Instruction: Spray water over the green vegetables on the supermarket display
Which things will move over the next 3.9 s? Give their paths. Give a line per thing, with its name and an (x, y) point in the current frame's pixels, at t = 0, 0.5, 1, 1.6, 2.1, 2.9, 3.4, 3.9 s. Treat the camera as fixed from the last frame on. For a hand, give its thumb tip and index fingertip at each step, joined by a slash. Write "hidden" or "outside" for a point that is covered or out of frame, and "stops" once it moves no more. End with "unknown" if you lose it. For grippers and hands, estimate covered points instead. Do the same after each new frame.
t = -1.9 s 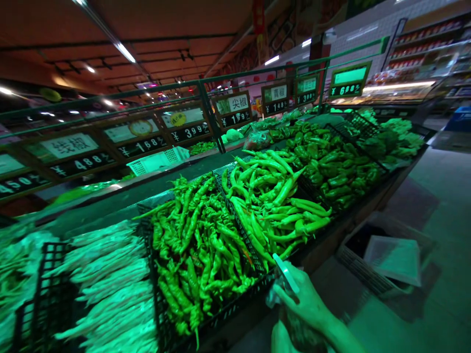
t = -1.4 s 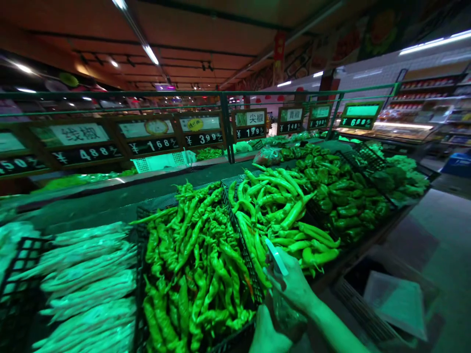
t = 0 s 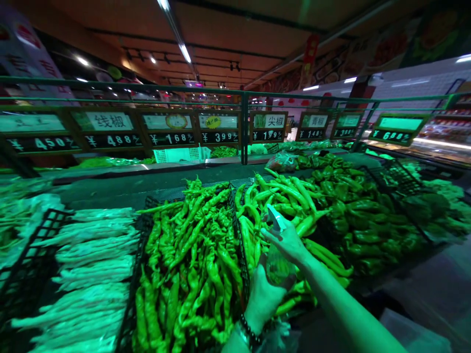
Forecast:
clear plastic spray bottle: (280, 255) (358, 283) (405, 306) (390, 278) (363, 242) (339, 223) (326, 247) (327, 230)
left hand: (294, 276)/(273, 256) (378, 320)/(333, 280) (405, 301)/(393, 291) (399, 314)/(353, 280) (382, 270)/(340, 244) (355, 244)/(329, 228) (336, 263)/(311, 249) (334, 253)/(300, 237)
right hand: (261, 230)/(264, 221) (343, 253)/(338, 247) (381, 288)/(364, 262) (380, 252)/(368, 230) (350, 214)/(341, 204) (327, 199)/(319, 184) (310, 228)/(306, 222) (318, 204)/(310, 194)

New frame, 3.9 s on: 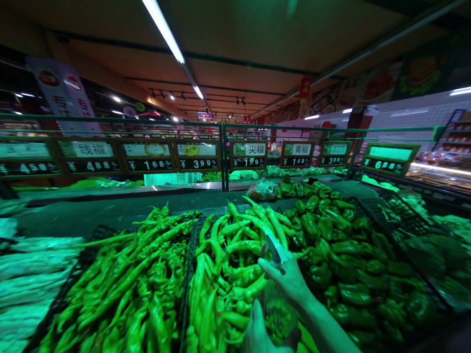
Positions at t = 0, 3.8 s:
clear plastic spray bottle: (277, 297) (373, 263)
left hand: (288, 334)/(255, 297) (416, 310)/(369, 269)
right hand: (259, 261)/(260, 243) (355, 240)/(349, 226)

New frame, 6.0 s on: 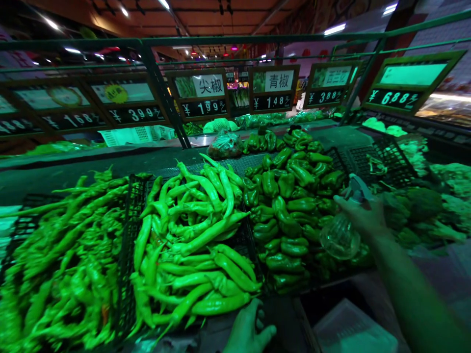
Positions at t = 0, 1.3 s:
left hand: (272, 330)/(267, 310) outside/(298, 300)

